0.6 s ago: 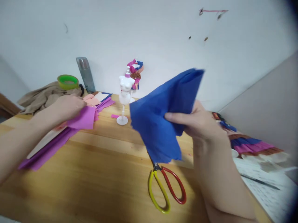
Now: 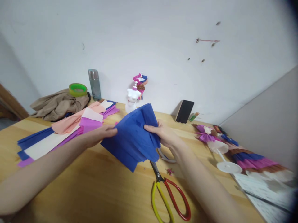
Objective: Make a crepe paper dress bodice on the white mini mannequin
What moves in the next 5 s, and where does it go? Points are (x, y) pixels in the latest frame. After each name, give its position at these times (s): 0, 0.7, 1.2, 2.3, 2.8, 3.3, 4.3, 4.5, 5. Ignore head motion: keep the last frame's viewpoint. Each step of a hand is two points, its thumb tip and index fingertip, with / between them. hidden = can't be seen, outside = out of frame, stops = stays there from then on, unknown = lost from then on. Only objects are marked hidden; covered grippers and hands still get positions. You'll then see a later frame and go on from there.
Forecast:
dark blue crepe paper sheet: (133, 138) (126, 149) (119, 153) (141, 142) (136, 141) (138, 143) (124, 149) stops
right hand: (142, 127)/(142, 126) (143, 138)/(142, 137) (131, 159)/(135, 157) (160, 139)/(161, 135) (166, 129)/(167, 130) (167, 127)/(167, 125) (144, 140)/(143, 140) (144, 141)/(143, 138) (143, 144)/(141, 137)

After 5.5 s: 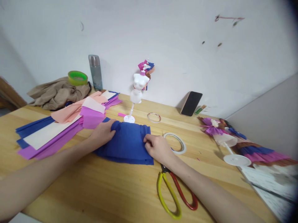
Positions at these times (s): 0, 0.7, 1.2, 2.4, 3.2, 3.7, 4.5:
dark blue crepe paper sheet: (127, 143) (129, 142) (148, 138) (153, 134) (142, 148) (139, 147) (143, 150)
left hand: (114, 130)/(118, 123) (120, 121)/(121, 125) (150, 109)/(141, 107) (156, 119)/(155, 116) (142, 121)/(145, 122) unknown
right hand: (148, 144)/(143, 144) (154, 132)/(157, 132) (183, 131)/(182, 130) (186, 110)/(184, 108) (149, 143)/(136, 135) (156, 129)/(151, 130) (157, 125)/(158, 128)

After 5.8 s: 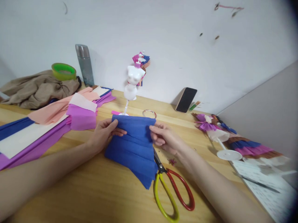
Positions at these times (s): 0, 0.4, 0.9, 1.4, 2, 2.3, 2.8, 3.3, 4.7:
left hand: (122, 120)/(120, 126) (124, 124)/(123, 126) (122, 123)/(118, 114) (127, 128)/(123, 129) (125, 127)/(122, 130) (124, 126)/(122, 130) (124, 126)/(121, 129) (123, 124)/(120, 127) (123, 120)/(114, 131)
right hand: (147, 127)/(151, 131) (146, 126)/(145, 131) (149, 126)/(147, 127) (147, 129)/(146, 130) (145, 132)/(145, 136) (145, 133)/(143, 139) (144, 132)/(143, 136) (146, 129)/(146, 132) (150, 125)/(151, 124)

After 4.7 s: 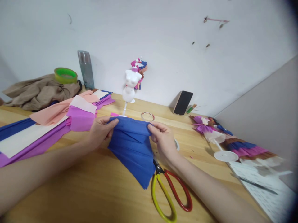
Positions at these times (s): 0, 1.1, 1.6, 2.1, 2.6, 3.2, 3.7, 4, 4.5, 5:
dark blue crepe paper sheet: (132, 147) (140, 133) (138, 134) (139, 134) (138, 135) (137, 137) stops
left hand: (121, 121)/(112, 131) (133, 104)/(113, 113) (133, 101)/(128, 107) (135, 105)/(132, 101) (132, 102)/(129, 103) (129, 103)/(127, 103) (130, 102)/(127, 102) (133, 104)/(127, 102) (132, 104)/(125, 104) (130, 105)/(125, 103)
right hand: (147, 125)/(148, 125) (168, 101)/(170, 105) (166, 101)/(167, 107) (164, 104)/(166, 107) (162, 106)/(165, 111) (159, 107)/(162, 112) (158, 109)/(162, 109) (159, 109)/(162, 110) (158, 110)/(161, 110) (157, 111)/(160, 110)

